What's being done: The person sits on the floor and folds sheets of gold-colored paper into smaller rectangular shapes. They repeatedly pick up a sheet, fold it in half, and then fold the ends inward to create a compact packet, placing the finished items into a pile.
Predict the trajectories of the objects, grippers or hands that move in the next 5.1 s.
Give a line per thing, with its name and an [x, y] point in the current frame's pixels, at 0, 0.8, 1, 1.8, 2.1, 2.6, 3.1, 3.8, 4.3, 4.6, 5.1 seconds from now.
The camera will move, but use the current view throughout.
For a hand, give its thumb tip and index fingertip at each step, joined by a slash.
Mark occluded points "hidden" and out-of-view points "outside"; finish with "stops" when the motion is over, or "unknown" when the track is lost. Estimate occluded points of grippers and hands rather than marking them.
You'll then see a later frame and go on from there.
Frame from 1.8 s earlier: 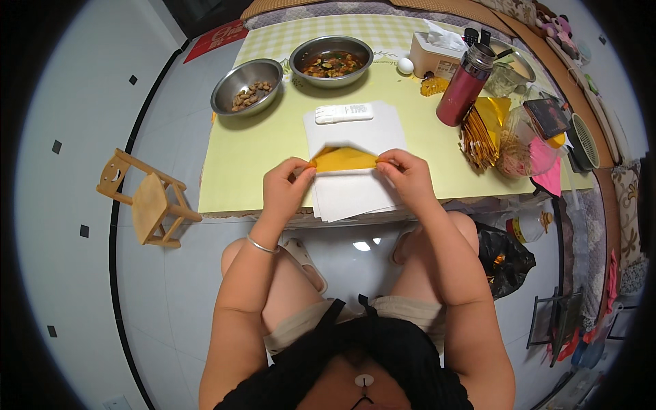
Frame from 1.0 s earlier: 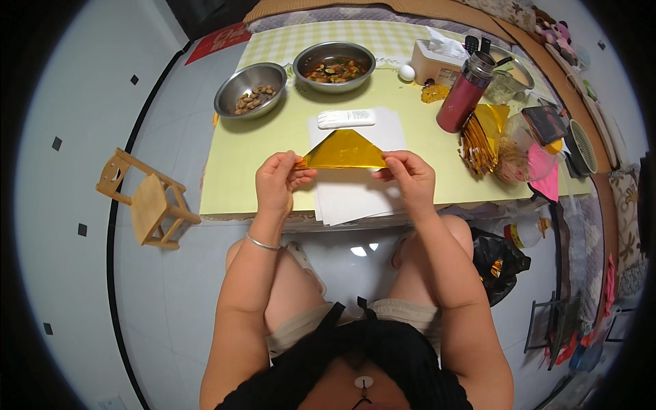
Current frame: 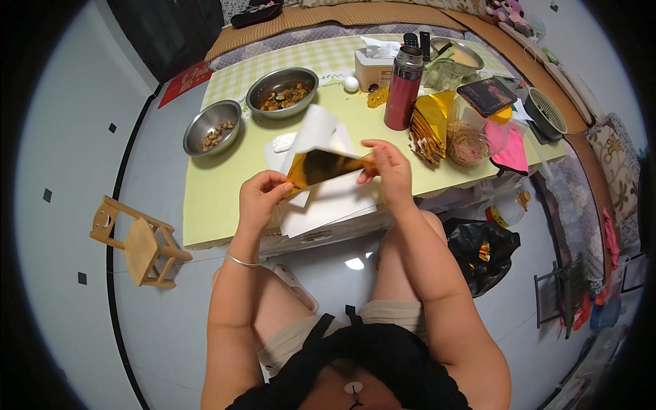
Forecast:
triangular folded gold paper: [324, 167] [433, 110] [434, 104] stops
gold foil sheet with white backing: [316, 143] [316, 143] [316, 143] [288, 145] [309, 167] [309, 172] [304, 167] [307, 164] [309, 163] [308, 166] [309, 169]
left hand: [289, 185]/[288, 180] [427, 121]/[429, 131] [436, 121]/[429, 136] [270, 169]/[270, 163] [275, 202]/[284, 191] [278, 195]/[275, 201] [281, 195]/[276, 202] [330, 214]/[318, 178] [327, 226]/[304, 185] [290, 201]/[278, 177] [280, 183]/[271, 176]
right hand: [374, 148]/[363, 147] [467, 147]/[449, 137] [462, 145]/[445, 136] [346, 153]/[360, 120] [352, 171]/[348, 137] [350, 169]/[357, 168] [341, 158]/[355, 159] [342, 160]/[353, 155] [318, 201]/[318, 169] [337, 170]/[346, 147] [345, 151]/[348, 139]

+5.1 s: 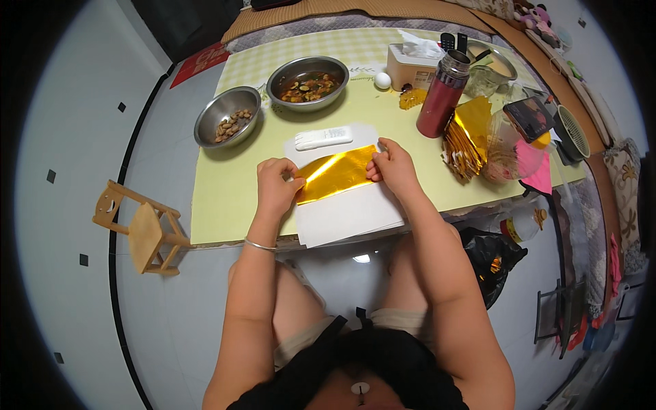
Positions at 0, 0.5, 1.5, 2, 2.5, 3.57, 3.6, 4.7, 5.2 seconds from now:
gold foil sheet with white backing: [336, 174] [337, 180] [346, 182] [336, 186] [347, 180] [350, 123] [350, 130] [340, 195] [331, 187]
left hand: [300, 183]/[291, 175] [300, 183]/[300, 190] [315, 191]/[320, 174] [294, 227]/[300, 203] [341, 194]/[333, 192] [301, 131]/[310, 127] [301, 136]/[314, 130] [324, 224]/[316, 215] [305, 199]/[299, 199]
right hand: [372, 154]/[376, 141] [377, 158]/[377, 164] [378, 165]/[380, 147] [369, 197]/[375, 166] [363, 185]/[367, 182] [365, 162]/[389, 117] [365, 165]/[388, 117] [364, 218]/[365, 212] [351, 172]/[359, 172]

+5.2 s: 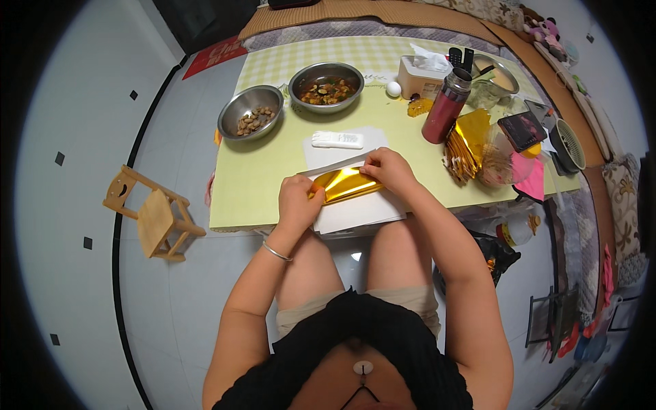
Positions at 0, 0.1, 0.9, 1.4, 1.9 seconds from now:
left hand: [320, 192]/[313, 191] [316, 199]/[308, 193] [362, 218]/[338, 178] [361, 228]/[342, 183] [336, 199]/[337, 182]
right hand: [361, 170]/[368, 170] [358, 170]/[365, 170] [354, 168]/[362, 165] [352, 214]/[354, 175] [367, 213]/[371, 196]

